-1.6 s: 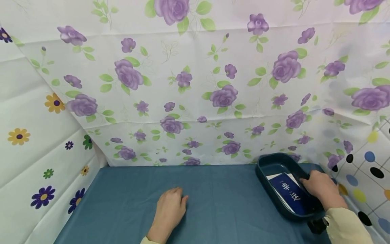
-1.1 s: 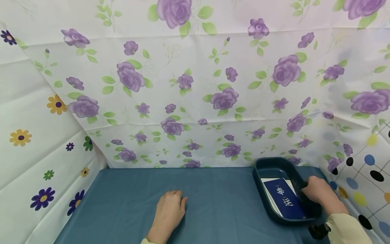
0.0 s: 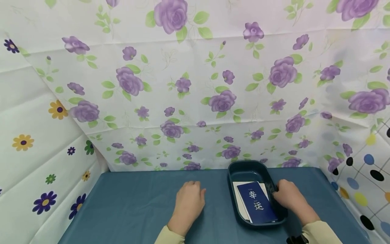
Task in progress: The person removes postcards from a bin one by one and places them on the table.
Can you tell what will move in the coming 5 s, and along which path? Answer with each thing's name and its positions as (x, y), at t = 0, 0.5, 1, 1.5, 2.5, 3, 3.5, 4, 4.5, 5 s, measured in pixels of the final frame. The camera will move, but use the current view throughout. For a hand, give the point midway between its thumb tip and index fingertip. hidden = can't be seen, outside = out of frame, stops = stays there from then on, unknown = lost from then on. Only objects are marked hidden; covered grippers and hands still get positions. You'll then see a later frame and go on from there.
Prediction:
navy blue postcard: (257, 202) (256, 201) (253, 200) (255, 199) (255, 198) (242, 181) (214, 167) (213, 181) (214, 187) (215, 187)
left hand: (201, 187) (239, 185) (250, 192) (247, 191) (243, 191) (231, 175) (204, 165) (202, 177) (202, 184) (202, 184)
right hand: (273, 193) (271, 190) (268, 190) (266, 189) stops

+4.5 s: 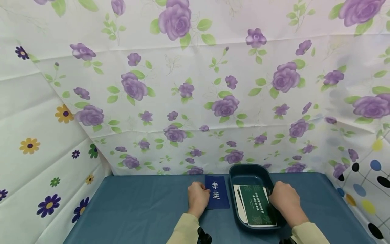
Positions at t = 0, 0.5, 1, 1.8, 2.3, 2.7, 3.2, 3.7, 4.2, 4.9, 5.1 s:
left hand: (204, 189) (205, 188) (204, 189) (237, 178) (251, 194) (252, 199) (254, 206) (252, 208) (246, 199) stops

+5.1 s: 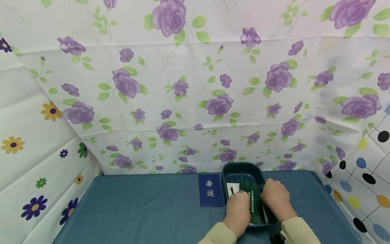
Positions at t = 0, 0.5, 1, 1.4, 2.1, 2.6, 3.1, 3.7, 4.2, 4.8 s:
green patterned postcard with small text: (253, 201) (252, 201) (252, 200) (250, 194) (228, 166) (206, 164) (197, 175) (200, 188) stops
left hand: (241, 200) (241, 201) (241, 199) (238, 194) (218, 168) (197, 166) (188, 176) (190, 189) stops

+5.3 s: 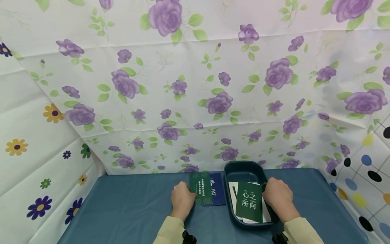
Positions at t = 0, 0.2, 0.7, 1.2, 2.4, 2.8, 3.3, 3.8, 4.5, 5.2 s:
left hand: (191, 191) (193, 185) (215, 173) (239, 182) (245, 196) (244, 196) (241, 196) (242, 196) (240, 195) (238, 190)

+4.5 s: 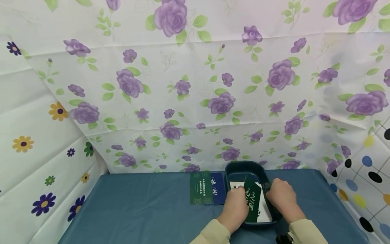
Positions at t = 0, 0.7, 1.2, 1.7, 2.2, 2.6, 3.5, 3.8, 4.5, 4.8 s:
green postcard with four large characters: (252, 199) (250, 194) (227, 176) (202, 171) (187, 178) (186, 183) (193, 187) stops
left hand: (241, 195) (240, 189) (217, 173) (192, 169) (178, 177) (177, 182) (183, 186) (183, 186) (183, 190) (183, 190)

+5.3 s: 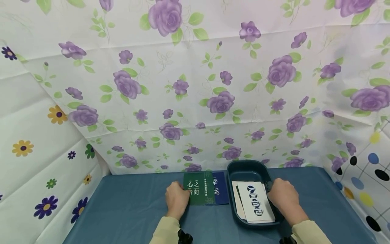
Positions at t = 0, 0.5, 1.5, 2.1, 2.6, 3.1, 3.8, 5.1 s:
white postcard with blue lettering: (255, 201) (255, 201) (255, 200) (256, 201) (257, 202) (258, 200) (259, 197) (236, 172)
left hand: (184, 188) (209, 174) (252, 199) (251, 201) (249, 200) (246, 194) (248, 188) (224, 171)

